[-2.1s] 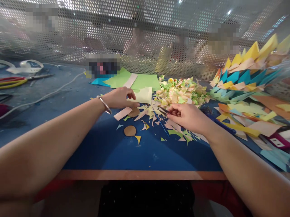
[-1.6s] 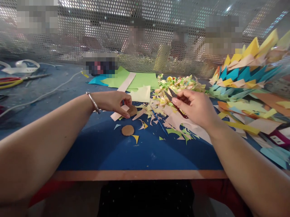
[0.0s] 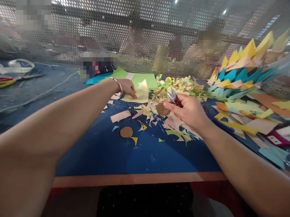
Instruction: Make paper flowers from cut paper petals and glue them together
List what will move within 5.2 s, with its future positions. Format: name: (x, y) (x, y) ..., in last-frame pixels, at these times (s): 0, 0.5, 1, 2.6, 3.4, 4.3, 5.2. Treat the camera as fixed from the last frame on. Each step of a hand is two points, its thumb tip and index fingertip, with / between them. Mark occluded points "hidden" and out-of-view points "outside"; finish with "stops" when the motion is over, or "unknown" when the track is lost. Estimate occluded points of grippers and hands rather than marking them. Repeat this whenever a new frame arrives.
small thread snips: (175, 99) (176, 98) (181, 95) (191, 88) (175, 99) (171, 104) (181, 97)
brown cardboard circle template: (163, 108) (164, 108) (166, 103) (172, 96) (160, 109) (159, 114) (160, 113)
pale yellow paper sheet: (140, 93) (142, 90) (144, 82) (159, 70) (163, 85) (166, 91) (164, 88)
left hand: (138, 99)/(134, 95) (138, 96)/(136, 90) (138, 85)/(135, 78) unknown
right hand: (163, 103)/(171, 107) (163, 103)/(172, 107) (167, 100)/(172, 101) (175, 92)/(181, 94) (160, 106)/(167, 106) (157, 113)/(164, 110) (165, 104)/(174, 106)

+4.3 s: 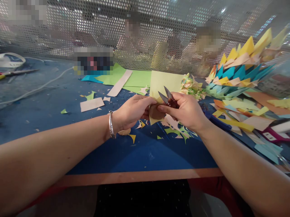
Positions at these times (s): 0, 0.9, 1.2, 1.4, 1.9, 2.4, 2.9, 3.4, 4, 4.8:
small thread snips: (170, 100) (181, 93) (181, 92) (180, 95) (174, 99) (177, 92) (169, 100) (168, 100) (169, 98) (169, 97)
brown cardboard circle template: (157, 111) (159, 110) (158, 105) (157, 105) (158, 109) (153, 99) (154, 97) (159, 102) stops
pale yellow paper sheet: (165, 87) (163, 84) (157, 79) (155, 82) (157, 84) (146, 71) (141, 67) (144, 71) (147, 66) (149, 65)
left hand: (157, 102)/(157, 110) (160, 112)/(166, 112) (160, 106)/(163, 107) (159, 107)/(163, 107) (160, 110)/(166, 109) (155, 100)/(158, 100) (156, 99)/(158, 100) (161, 103)/(161, 105) (163, 103)/(163, 105) (163, 103)/(165, 105)
right hand: (156, 110)/(163, 107) (164, 100)/(173, 103) (166, 99)/(175, 104) (164, 101)/(173, 105) (162, 105)/(167, 105) (167, 97)/(171, 102) (169, 96)/(166, 111) (167, 98)/(168, 115) (168, 97)/(171, 113) (168, 96)/(175, 115)

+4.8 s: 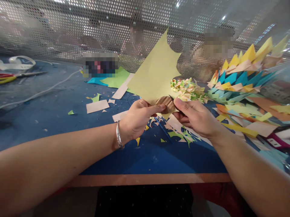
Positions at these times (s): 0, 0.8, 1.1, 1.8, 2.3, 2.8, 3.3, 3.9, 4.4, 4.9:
brown cardboard circle template: (165, 105) (163, 104) (164, 104) (159, 101) (164, 106) (164, 107) (162, 105) (161, 103) (164, 106) (162, 105)
pale yellow paper sheet: (156, 71) (158, 71) (167, 72) (166, 90) (180, 77) (182, 76) (185, 79) (182, 81) (187, 84) (183, 90)
left hand: (168, 107)/(170, 109) (166, 106)/(171, 105) (167, 105)/(170, 102) (164, 102)/(161, 93) (169, 107)/(166, 95) (167, 106)/(167, 103) (166, 104)/(169, 101) (168, 104)/(162, 92) (169, 108)/(162, 101) (167, 105)/(165, 105)

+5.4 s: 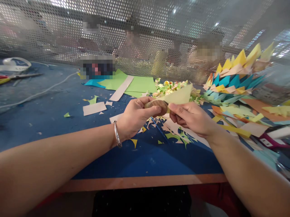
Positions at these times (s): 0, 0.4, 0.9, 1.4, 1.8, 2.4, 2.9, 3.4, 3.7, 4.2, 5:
pale yellow paper sheet: (179, 96) (178, 98) (179, 99) (178, 99) (178, 100) (177, 100) (179, 100) (171, 124) stops
left hand: (165, 109)/(164, 108) (165, 110)/(166, 111) (166, 110)/(165, 113) (166, 110)/(164, 116) (167, 110)/(166, 114) (169, 108)/(164, 113) (169, 109)/(163, 114) (169, 113)/(164, 119) (170, 114)/(165, 120) (168, 114)/(161, 119) (167, 114)/(165, 118)

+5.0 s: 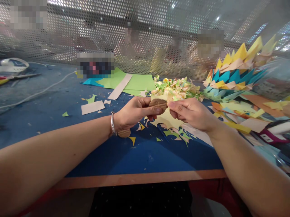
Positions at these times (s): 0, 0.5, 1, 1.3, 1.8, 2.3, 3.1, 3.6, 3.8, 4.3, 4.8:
small thread snips: (168, 104) (168, 105) (167, 105) (167, 106) (166, 107) (166, 108) (165, 110) (164, 110) (166, 107) (164, 112) (164, 113)
brown cardboard circle template: (158, 107) (157, 108) (157, 108) (157, 109) (157, 110) (156, 111) (156, 113) stops
left hand: (164, 111)/(162, 115) (166, 114)/(156, 117) (166, 116)/(157, 118) (166, 117)/(160, 119) (163, 119)/(158, 121) (160, 118)/(157, 121) (159, 119)/(158, 121) (159, 120)/(156, 123) (159, 121)/(160, 124) stops
right hand: (168, 105)/(178, 120) (168, 105)/(179, 120) (168, 107)/(179, 120) (167, 106)/(179, 120) (166, 108)/(179, 121) (166, 109)/(179, 122) (164, 112)/(178, 121) (164, 112)/(178, 122) (166, 110)/(175, 120) (164, 114)/(177, 123) (163, 115)/(178, 124)

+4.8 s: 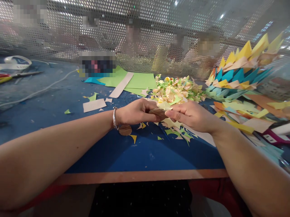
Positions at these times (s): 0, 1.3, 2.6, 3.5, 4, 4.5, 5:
small thread snips: (165, 112) (165, 113) (174, 104) (169, 99) (168, 99) (173, 94) (174, 97)
brown cardboard circle template: (158, 114) (157, 116) (160, 110) (159, 104) (160, 105) (158, 113) (154, 124)
left hand: (161, 121)/(159, 123) (158, 123)/(160, 126) (165, 116)/(165, 118) (166, 107)/(167, 109) (166, 109)/(167, 110) (162, 119)/(165, 110) (158, 130)/(157, 122)
right hand: (165, 113)/(180, 122) (165, 115)/(182, 123) (163, 111)/(171, 113) (167, 104)/(178, 114) (168, 103)/(177, 115) (172, 98)/(180, 110) (169, 102)/(183, 110)

